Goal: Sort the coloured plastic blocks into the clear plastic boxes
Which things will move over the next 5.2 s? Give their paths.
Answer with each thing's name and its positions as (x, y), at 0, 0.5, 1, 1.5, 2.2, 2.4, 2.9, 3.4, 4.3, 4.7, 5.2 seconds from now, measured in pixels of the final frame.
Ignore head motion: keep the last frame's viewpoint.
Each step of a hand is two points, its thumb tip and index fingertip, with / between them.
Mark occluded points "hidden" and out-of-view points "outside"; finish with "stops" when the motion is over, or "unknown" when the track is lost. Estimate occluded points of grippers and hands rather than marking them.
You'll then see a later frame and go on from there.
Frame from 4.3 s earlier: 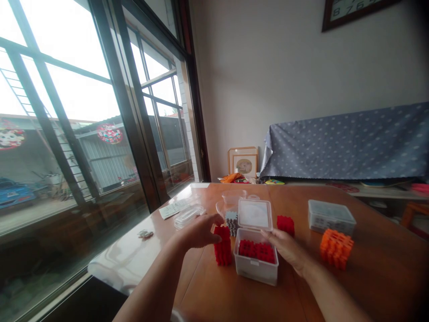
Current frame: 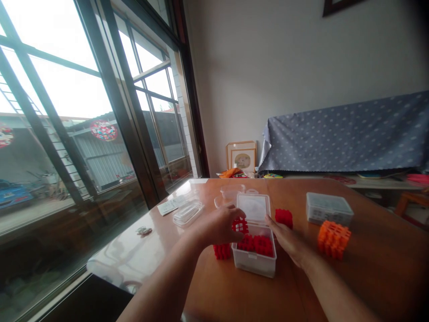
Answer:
red waffle block: (239, 226) (250, 238) (248, 240) (250, 242) hidden hidden hidden hidden hidden hidden hidden
red waffle block: hidden hidden hidden hidden (221, 232) (220, 228) (223, 223) (259, 239) (264, 242) (264, 242) hidden
left hand: (240, 237)/(245, 220) (250, 250)/(254, 234) (245, 248)/(252, 238) (246, 239)/(251, 239) (225, 222)/(232, 220) (218, 232)/(224, 220) (221, 232)/(225, 219) (260, 250)/(262, 238) (258, 246)/(260, 253) (257, 243)/(261, 247) (221, 230)/(225, 220)

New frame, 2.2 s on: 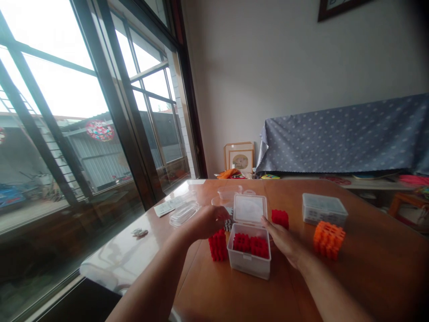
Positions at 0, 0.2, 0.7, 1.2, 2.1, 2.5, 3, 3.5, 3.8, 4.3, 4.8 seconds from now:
red waffle block: (217, 233) (217, 230) (219, 224) (256, 240) (260, 243) (260, 243) hidden hidden hidden hidden hidden
red waffle block: hidden hidden hidden hidden (217, 232) (217, 232) (217, 232) (217, 232) (228, 227) (246, 239) (246, 241)
left hand: (222, 224)/(229, 221) (214, 233)/(220, 221) (218, 234)/(222, 220) (256, 252)/(259, 239) (254, 247)/(256, 255) (253, 244)/(257, 248) (217, 231)/(222, 221) (215, 242)/(222, 227) (228, 237)/(235, 223) (246, 250)/(251, 236) (243, 249)/(251, 240)

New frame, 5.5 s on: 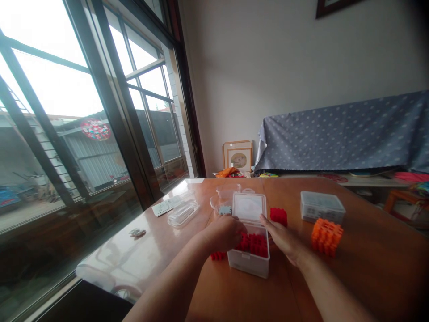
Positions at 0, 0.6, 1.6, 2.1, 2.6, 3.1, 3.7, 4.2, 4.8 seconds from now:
red waffle block: hidden (215, 234) (256, 239) (257, 239) hidden hidden hidden hidden hidden
red waffle block: hidden hidden hidden (216, 235) (216, 235) (214, 232) (245, 235) (242, 237) hidden

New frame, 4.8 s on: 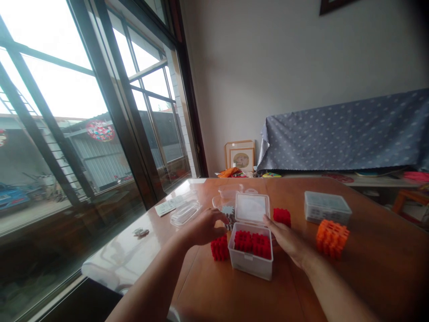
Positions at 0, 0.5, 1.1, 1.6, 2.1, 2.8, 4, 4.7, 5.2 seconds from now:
red waffle block: (219, 242) (217, 236) (255, 237) (258, 240) (259, 239) hidden hidden hidden hidden
red waffle block: hidden hidden hidden (216, 233) (216, 233) (218, 237) (243, 236) stops
left hand: (224, 232)/(230, 226) (212, 246)/(219, 232) (254, 249)/(258, 238) (260, 256)/(262, 244) (261, 250)/(264, 241) (214, 247)/(221, 229) (244, 246)/(248, 237) (244, 245)/(247, 238) (245, 244)/(244, 240)
right hand: (266, 218)/(255, 222) (264, 218)/(254, 223) (265, 218)/(255, 225) (265, 216)/(255, 225) (265, 217)/(255, 225) (264, 218)/(254, 223) (263, 217)/(253, 222) (259, 226)/(252, 221) (263, 238)/(253, 218)

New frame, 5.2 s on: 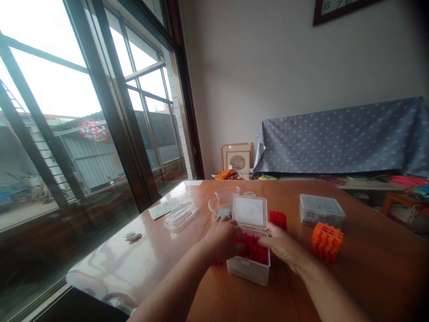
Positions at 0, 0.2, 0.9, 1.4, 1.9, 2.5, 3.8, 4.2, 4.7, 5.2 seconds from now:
red waffle block: hidden hidden hidden hidden (214, 243) (214, 243) (237, 232) (251, 241) (252, 242) hidden
left hand: (241, 248)/(240, 244) (242, 249)/(239, 245) (243, 251)/(238, 244) (244, 244)/(240, 237) (211, 238)/(216, 231) (207, 225)/(209, 227) (238, 244)/(236, 226) (256, 259)/(253, 236) (258, 254)/(253, 239) (217, 245)/(217, 232)
right hand: (260, 242)/(250, 222) (261, 242)/(250, 220) (260, 241)/(250, 221) (257, 226)/(251, 222) (267, 218)/(257, 221) (268, 218)/(262, 225) (271, 216)/(264, 222) (270, 216)/(266, 223) stops

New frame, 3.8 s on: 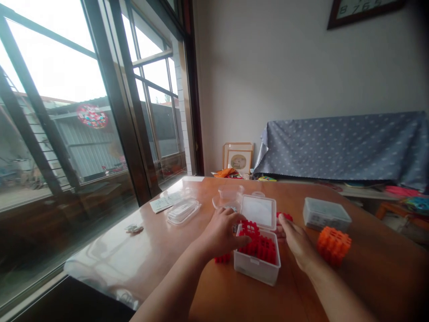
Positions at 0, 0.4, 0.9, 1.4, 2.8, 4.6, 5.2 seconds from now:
red waffle block: (249, 231) (261, 241) (262, 241) hidden hidden hidden hidden
red waffle block: hidden hidden (218, 237) (222, 242) (247, 239) hidden hidden
left hand: (250, 243)/(247, 225) (267, 259)/(263, 235) (268, 254)/(263, 239) (226, 242)/(225, 230) (248, 247)/(249, 238) unknown
right hand: (280, 217)/(271, 222) (280, 216)/(274, 223) (279, 217)/(274, 224) (278, 219)/(273, 224) (280, 217)/(273, 223) (293, 214)/(290, 212) (273, 271)/(274, 253)

